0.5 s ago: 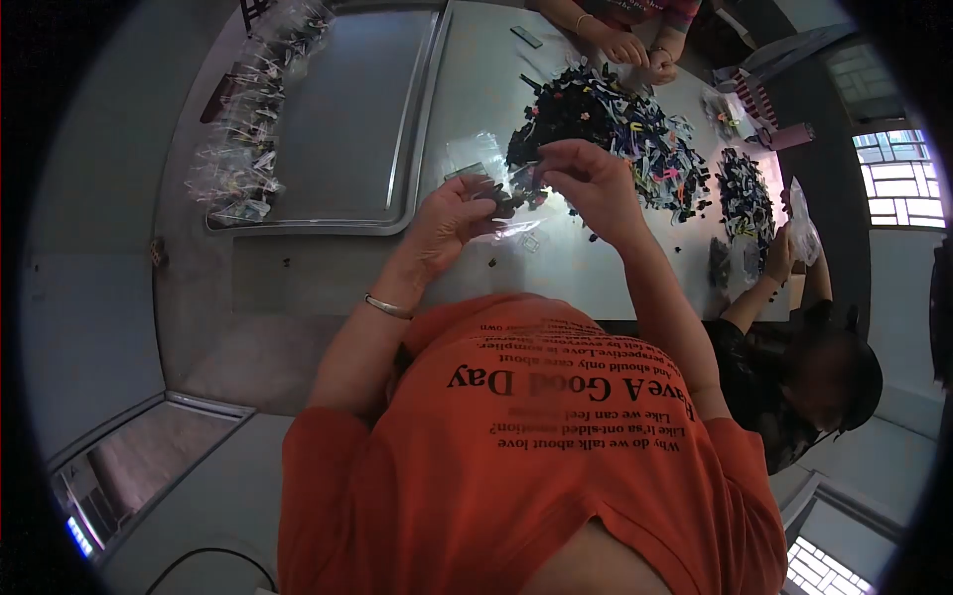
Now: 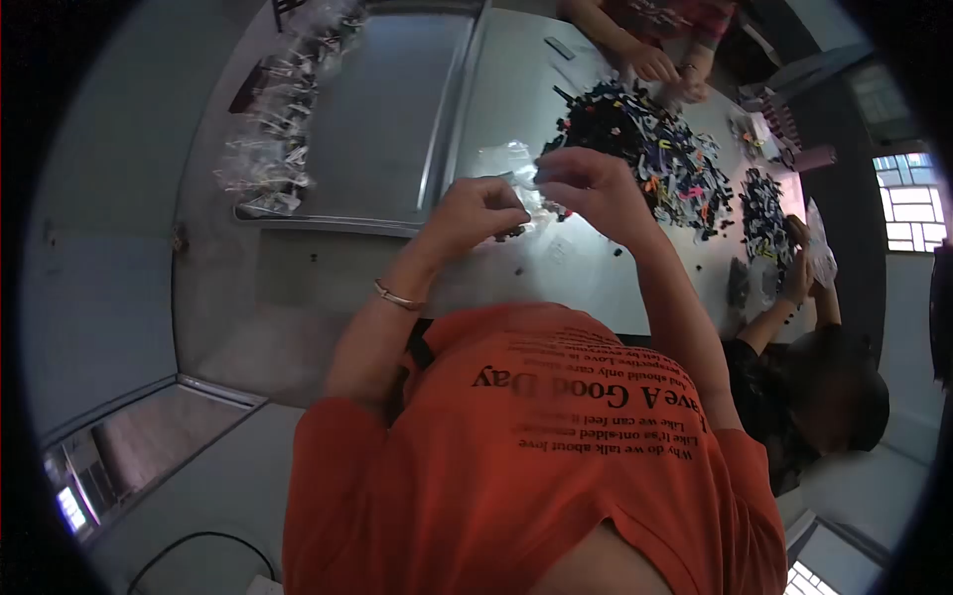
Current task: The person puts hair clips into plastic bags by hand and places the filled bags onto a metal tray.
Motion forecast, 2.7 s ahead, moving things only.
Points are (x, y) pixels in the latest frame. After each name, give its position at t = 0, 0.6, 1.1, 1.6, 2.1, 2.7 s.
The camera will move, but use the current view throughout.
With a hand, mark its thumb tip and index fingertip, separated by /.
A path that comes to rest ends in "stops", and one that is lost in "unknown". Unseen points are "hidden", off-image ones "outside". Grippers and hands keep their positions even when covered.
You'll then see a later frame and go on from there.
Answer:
clear plastic bag of hair clips: (520, 199) (297, 160) (285, 144) (270, 143) hidden hidden
left hand: (526, 218)/(518, 217) (303, 141)/(296, 146) (331, 143)/(318, 122) (302, 168)/(290, 152) (418, 152)/(416, 139) (488, 185)/(481, 175)
right hand: (547, 188)/(542, 169) (593, 233)/(591, 224) (592, 250)/(592, 243) (590, 272)/(591, 263) (528, 208)/(530, 198) (516, 204)/(523, 194)

